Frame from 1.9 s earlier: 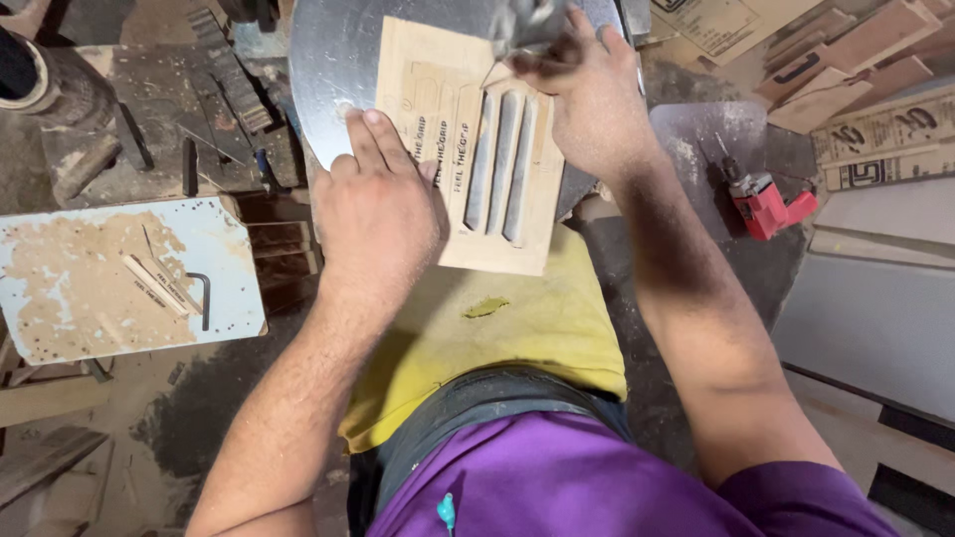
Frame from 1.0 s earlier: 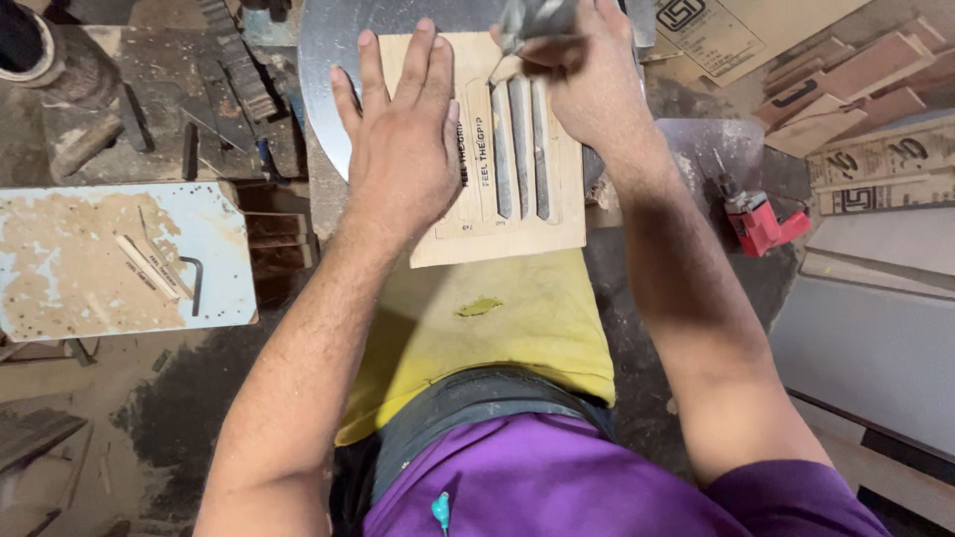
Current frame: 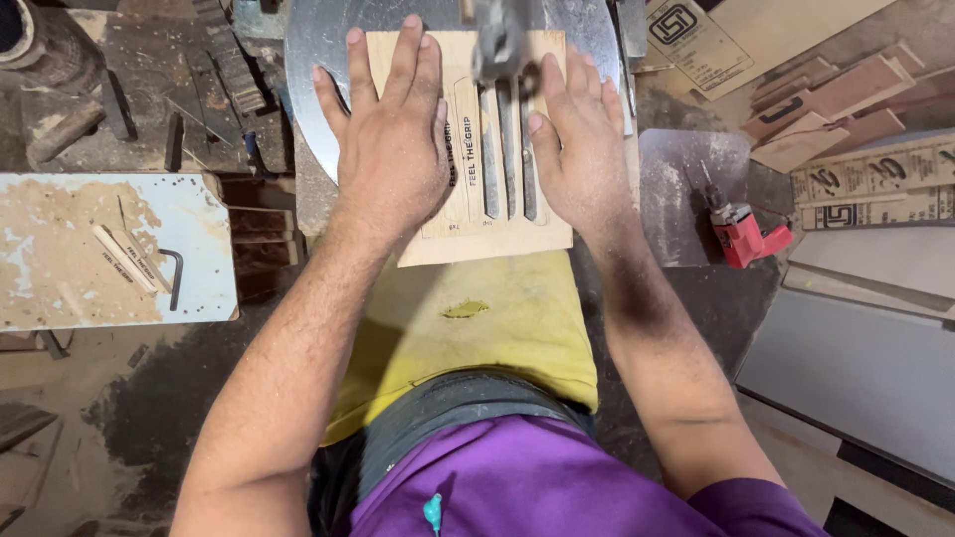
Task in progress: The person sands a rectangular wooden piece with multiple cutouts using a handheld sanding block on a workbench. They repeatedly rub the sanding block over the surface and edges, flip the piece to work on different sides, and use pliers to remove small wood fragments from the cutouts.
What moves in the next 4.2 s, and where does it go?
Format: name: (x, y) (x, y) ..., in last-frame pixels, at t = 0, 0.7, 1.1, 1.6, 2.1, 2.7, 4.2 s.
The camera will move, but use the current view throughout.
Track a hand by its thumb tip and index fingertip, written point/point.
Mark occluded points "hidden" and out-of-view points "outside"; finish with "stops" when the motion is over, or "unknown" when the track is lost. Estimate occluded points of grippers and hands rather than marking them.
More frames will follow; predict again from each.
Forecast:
wooden board with slot cutouts: (472, 145) (472, 141) (472, 138) (470, 134) (469, 130) (465, 124) (464, 109)
left hand: (434, 109)/(424, 41) (428, 105)/(418, 35) (434, 97)/(420, 32) (430, 97)/(413, 29) (432, 95)/(415, 23) (427, 87)/(416, 14) (412, 85)/outside
right hand: (540, 116)/(550, 56) (542, 109)/(552, 51) (541, 102)/(548, 45) (541, 100)/(546, 36) (539, 101)/(547, 35) (543, 90)/(543, 25) (543, 73)/(542, 79)

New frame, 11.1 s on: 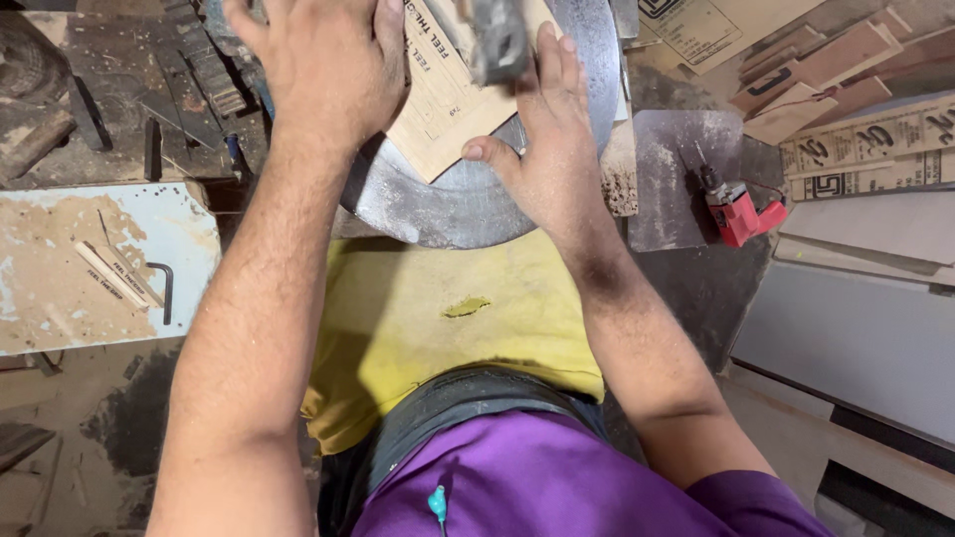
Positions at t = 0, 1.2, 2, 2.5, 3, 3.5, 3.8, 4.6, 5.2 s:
wooden board with slot cutouts: (440, 52) (409, 59) (406, 59) (404, 60) (406, 55) (404, 42) (399, 47) (398, 56) (393, 55)
narrow cut-out wooden strip: hidden hidden hidden hidden hidden hidden hidden (403, 70) (263, 150)
left hand: (383, 7)/outside (394, 90)/(355, 20) (480, 183)/(449, 72) (486, 180)/(451, 70) (484, 176)/(448, 66) (479, 176)/(447, 67) (477, 178)/(446, 70) (302, 118)/(294, 109) (371, 121)/(335, 62)
right hand: (463, 154)/(525, 56) (501, 139)/(521, 7) (517, 125)/(507, 5) (521, 122)/(513, 55) (593, 86)/(625, 42) (596, 89)/(606, 58) (639, 45)/(664, 9) (477, 175)/(511, 111) (470, 167)/(515, 114)

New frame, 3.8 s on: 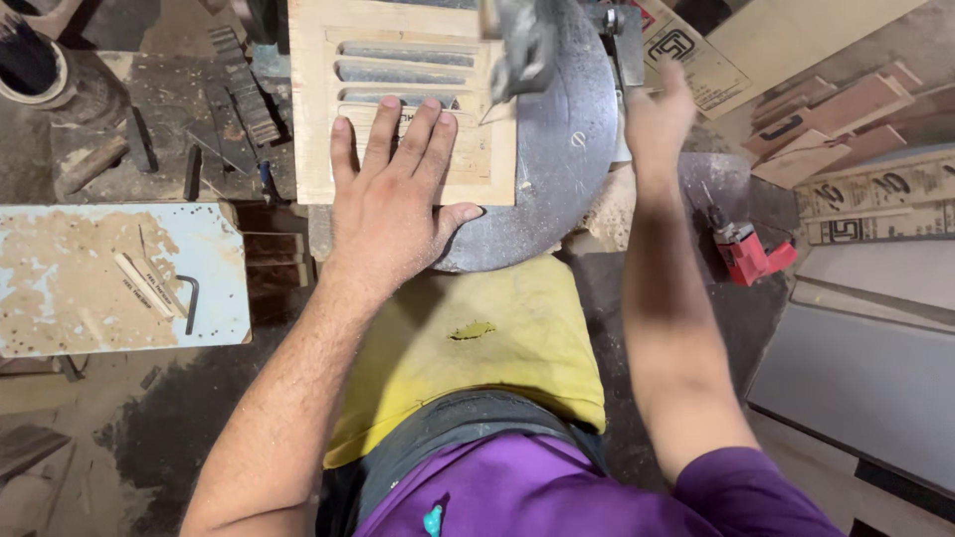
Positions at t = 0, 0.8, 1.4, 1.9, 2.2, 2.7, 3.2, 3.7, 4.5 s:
wooden board with slot cutouts: (403, 97) (402, 104) (398, 102) (395, 128) (420, 140) (440, 119) (415, 131) (405, 148) (422, 142)
narrow cut-out wooden strip: hidden (406, 117) (274, 185) (186, 229) (202, 305) (164, 294) (130, 314) stops
left hand: (474, 216)/(445, 118) (312, 160)/(305, 151) (376, 161)/(344, 109) (205, 261)/(200, 264) (225, 325)/(210, 327) (198, 321)/(173, 324) (215, 254)/(206, 246) (376, 249)/(334, 198) (387, 256)/(340, 197)
right hand: (638, 88)/(663, 55) (475, 212)/(508, 154) (468, 204)/(512, 155) (466, 220)/(509, 156) (479, 213)/(512, 169) (501, 206)/(529, 161) (483, 213)/(512, 167) (456, 247)/(478, 170) (423, 258)/(440, 174)

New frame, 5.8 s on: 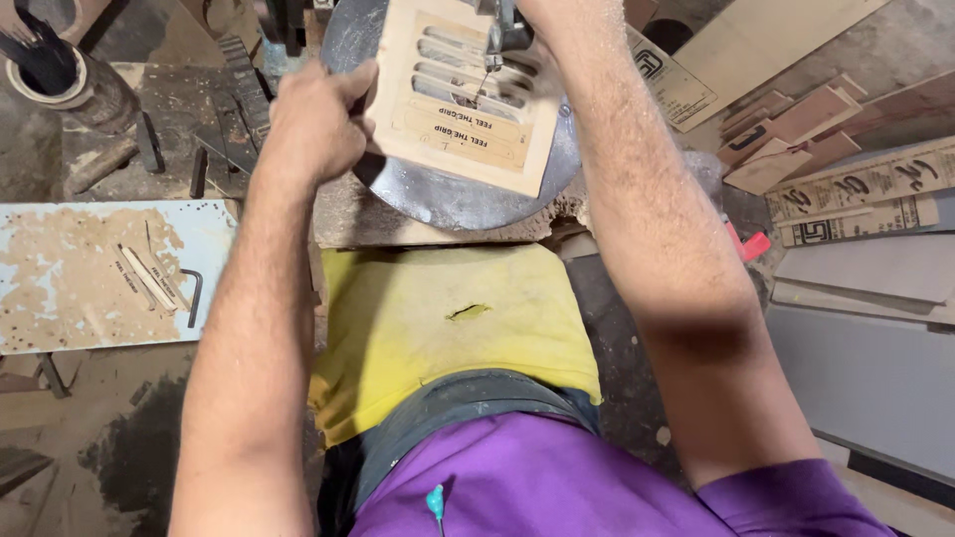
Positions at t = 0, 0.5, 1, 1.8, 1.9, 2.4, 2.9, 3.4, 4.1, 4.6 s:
wooden board with slot cutouts: (466, 92) (483, 132) (482, 131) stops
metal scroll saw arm: hidden hidden (490, 45) (486, 40) (486, 41) (479, 44) (473, 44) (478, 41) (486, 24) hidden
left hand: (372, 130)/(372, 70) (397, 85)/(436, 48) (481, 97)/(470, 54) (486, 86)/(468, 85) (485, 86)/(469, 87) (482, 82)/(465, 87) (484, 84)/(464, 88) (481, 82)/(464, 90) (473, 79)/(461, 84) (482, 99)/(470, 79)

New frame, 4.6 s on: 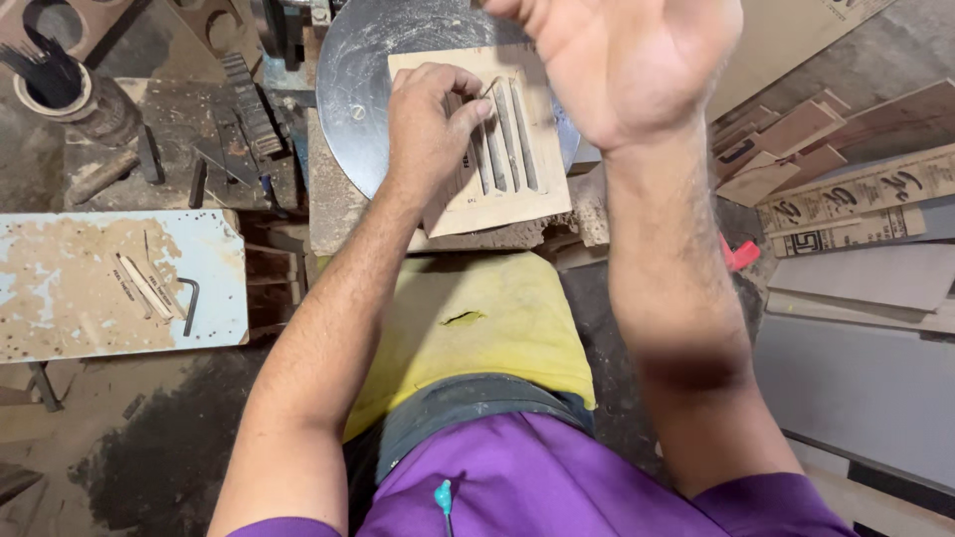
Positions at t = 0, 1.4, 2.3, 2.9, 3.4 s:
wooden board with slot cutouts: (480, 139) (535, 85) (527, 86) (527, 89) (519, 89)
left hand: (487, 110)/(475, 91) (439, 80)/(483, 82) (464, 81)/(489, 86) stops
right hand: outside (620, 127)/(638, 114) (609, 127)/(630, 113) (606, 129)/(629, 112) (600, 130)/(620, 115)

